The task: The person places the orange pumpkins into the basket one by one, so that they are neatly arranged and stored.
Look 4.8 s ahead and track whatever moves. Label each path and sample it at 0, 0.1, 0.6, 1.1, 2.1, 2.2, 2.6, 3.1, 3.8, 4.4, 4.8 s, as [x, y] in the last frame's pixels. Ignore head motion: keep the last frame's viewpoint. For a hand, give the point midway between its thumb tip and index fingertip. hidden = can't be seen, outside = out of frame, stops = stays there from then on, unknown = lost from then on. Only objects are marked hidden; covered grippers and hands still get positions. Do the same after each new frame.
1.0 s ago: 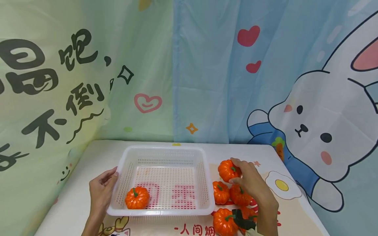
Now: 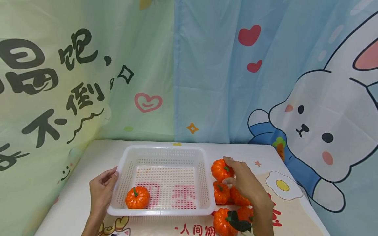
small orange pumpkin: [222, 170] [221, 170] [219, 170] [214, 170] [204, 170] [202, 171] [200, 172] [197, 173] [191, 173] [185, 173] [181, 174]
right hand: [226, 168] [225, 168] [223, 169] [218, 167] [209, 167] [207, 168] [204, 169] [202, 170] [196, 171] [190, 171] [186, 171]

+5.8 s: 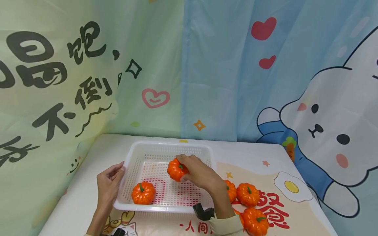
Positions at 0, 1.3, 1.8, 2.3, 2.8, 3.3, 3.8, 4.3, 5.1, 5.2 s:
small orange pumpkin: [178, 169] [165, 167] [159, 167] [156, 167] [152, 168] stops
right hand: [183, 168] [170, 167] [165, 168] [161, 166] [159, 166] [157, 167] [158, 168] [157, 167] [161, 165] [163, 165]

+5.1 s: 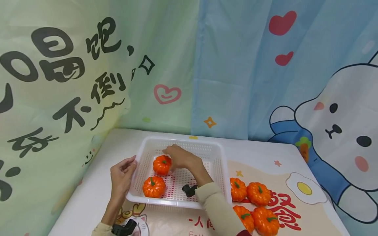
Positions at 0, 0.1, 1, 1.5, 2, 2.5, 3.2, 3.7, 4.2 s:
right hand: [171, 161] [173, 161] [200, 156] [226, 156] [239, 166] [239, 180] [237, 186] stops

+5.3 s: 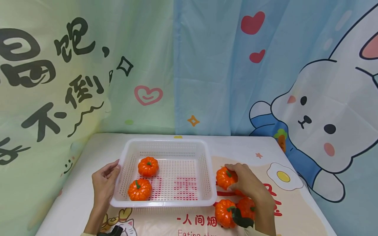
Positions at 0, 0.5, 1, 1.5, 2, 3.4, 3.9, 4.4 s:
small orange pumpkin: [227, 178] [228, 178] [229, 178] [227, 177] [221, 176] [203, 175] [196, 177] [188, 180]
right hand: [228, 176] [230, 176] [231, 175] [229, 174] [223, 174] [205, 174] [198, 176] [192, 179]

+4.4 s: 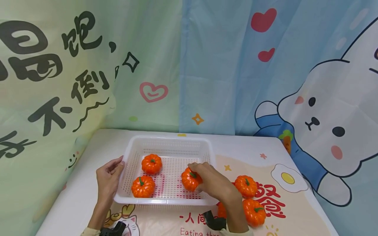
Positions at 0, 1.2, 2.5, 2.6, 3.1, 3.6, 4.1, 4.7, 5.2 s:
small orange pumpkin: [192, 179] [177, 185] [168, 187] stops
right hand: [196, 178] [181, 183] [174, 186] [173, 186] [172, 185] [175, 185] [180, 180] [192, 175] [206, 171]

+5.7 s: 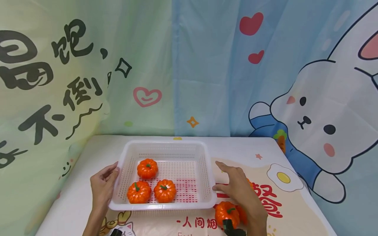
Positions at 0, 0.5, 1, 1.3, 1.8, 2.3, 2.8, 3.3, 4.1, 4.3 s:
right hand: [218, 172] [231, 174] [237, 177] [241, 179] [243, 181] [244, 182] [244, 182] [244, 181] [241, 180] [241, 180]

